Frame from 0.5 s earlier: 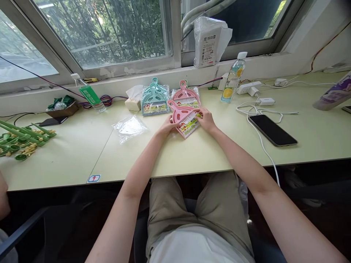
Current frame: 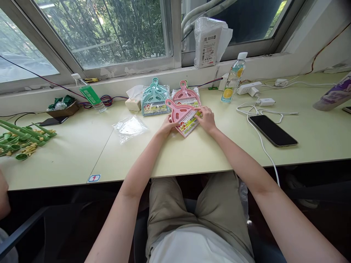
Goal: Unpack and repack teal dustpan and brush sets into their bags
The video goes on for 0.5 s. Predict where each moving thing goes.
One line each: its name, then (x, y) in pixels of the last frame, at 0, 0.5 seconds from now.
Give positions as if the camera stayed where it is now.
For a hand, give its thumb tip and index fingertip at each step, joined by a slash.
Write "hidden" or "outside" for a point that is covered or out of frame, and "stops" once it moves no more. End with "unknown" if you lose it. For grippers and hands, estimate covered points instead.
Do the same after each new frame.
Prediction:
pink dustpan and brush set: (184, 119) (179, 110)
left hand: (181, 125)/(177, 114) (177, 118)/(171, 110)

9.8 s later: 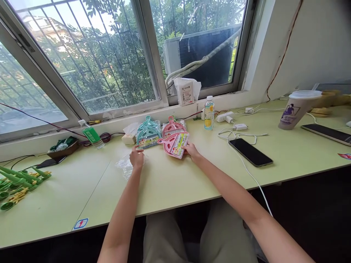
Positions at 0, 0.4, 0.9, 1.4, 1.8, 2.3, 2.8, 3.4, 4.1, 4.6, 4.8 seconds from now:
pink dustpan and brush set: (175, 145) (176, 145) (176, 145) (175, 145) (175, 143) (171, 146) (170, 150) (170, 149) (168, 149) stops
clear plastic bag: (126, 164) (132, 139) (143, 160) (139, 159) (137, 160) (137, 160) (131, 159) (135, 154) (139, 151) stops
left hand: (140, 153)/(138, 145) (144, 146)/(145, 143) (156, 154)/(151, 149) (150, 157)/(152, 151) (146, 155)/(150, 151) (147, 156)/(151, 152) (140, 153)/(143, 150) (145, 151)/(147, 148) (150, 149)/(153, 146) stops
right hand: (181, 147)/(181, 144) (181, 147)/(181, 144) (182, 147)/(181, 144) (181, 147)/(181, 144) (181, 146)/(181, 143) (178, 148)/(178, 144) (177, 151)/(176, 147) (177, 150)/(176, 146) (175, 150)/(174, 146) stops

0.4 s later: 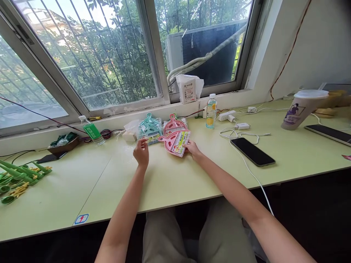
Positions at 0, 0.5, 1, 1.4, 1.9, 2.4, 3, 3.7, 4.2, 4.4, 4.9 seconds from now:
pink dustpan and brush set: (177, 142) (177, 143) (176, 143) (176, 141) (172, 144) (171, 148) (171, 147) (169, 147) (169, 145) (168, 146) (171, 140)
clear plastic bag: (133, 136) (144, 157) (140, 156) (138, 158) (137, 157) (131, 156) (136, 152) (140, 148) (141, 149) (141, 148) (143, 137)
left hand: (145, 143)/(145, 140) (157, 152)/(152, 147) (150, 155)/(153, 148) (146, 153)/(150, 148) (147, 154)/(152, 149) (141, 150)/(143, 147) (146, 148)/(148, 145) (151, 147)/(153, 143) (152, 146)/(154, 142) (152, 146)/(154, 141) (156, 144)/(152, 136)
right hand: (182, 146)/(182, 142) (183, 146)/(182, 142) (182, 145)/(182, 142) (182, 144)/(182, 141) (179, 146)/(179, 142) (178, 149)/(177, 145) (178, 148)/(177, 144) (176, 148)/(175, 144) (177, 147)/(176, 143) (175, 148)/(174, 144) (178, 145)/(178, 141)

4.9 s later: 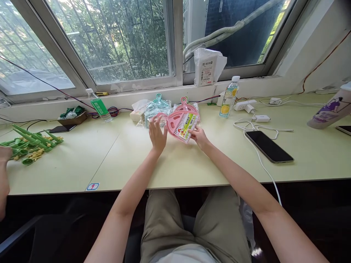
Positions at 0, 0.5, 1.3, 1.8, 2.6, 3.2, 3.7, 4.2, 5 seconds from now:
clear plastic bag: (153, 117) (153, 111) (165, 115) (169, 117) (172, 121) (172, 120) (173, 120) (175, 119) (181, 117)
left hand: (165, 126)/(161, 117) (154, 122)/(152, 120) (171, 126)/(178, 126) (175, 129)/(181, 126) (172, 126)/(175, 121) (174, 127)/(176, 123) (176, 127)/(179, 123) (182, 130)/(184, 126) (184, 138)/(186, 130)

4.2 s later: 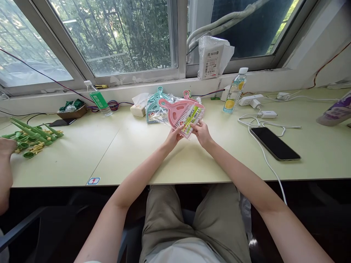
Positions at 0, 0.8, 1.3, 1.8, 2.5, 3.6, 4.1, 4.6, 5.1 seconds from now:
pink dustpan and brush set: (184, 115) (186, 112) (166, 127) (174, 121) (185, 115) (185, 116) (185, 115) (186, 116) (188, 118)
clear plastic bag: (177, 113) (183, 111) (165, 128) (174, 121) (185, 116) (185, 117) (185, 117) (186, 118) (187, 119)
left hand: (185, 125)/(186, 120) (186, 134)/(189, 125) unknown
right hand: (190, 123)/(191, 119) (192, 120)/(193, 117) (179, 133)/(177, 127) (182, 128)/(181, 124) (189, 124)/(191, 120) (189, 125)/(190, 120) (188, 125)/(190, 121) (189, 124)/(191, 121) (198, 119)/(198, 119)

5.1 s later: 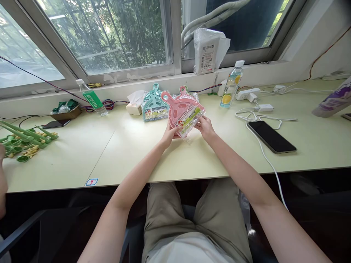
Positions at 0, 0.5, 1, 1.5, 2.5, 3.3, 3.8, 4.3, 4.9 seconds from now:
pink dustpan and brush set: (184, 115) (185, 115) (183, 116) (176, 114) (180, 117) (181, 119) (181, 118) (184, 117) (184, 111)
clear plastic bag: (184, 116) (185, 117) (183, 118) (176, 116) (180, 118) (181, 120) (181, 119) (184, 117) (184, 112)
left hand: (182, 128)/(176, 116) (183, 129)/(177, 116) (183, 129)/(176, 116) (172, 125)/(175, 120) (172, 130)/(178, 125) (176, 132)/(183, 127) (176, 134)/(183, 129) unknown
right hand: (195, 115)/(195, 115) (196, 115)/(196, 116) (195, 117)/(195, 117) (204, 111)/(203, 112) (195, 115)/(194, 115) (195, 114)/(194, 115) (194, 117)/(194, 108) (195, 120)/(195, 116) (194, 119)/(197, 115)

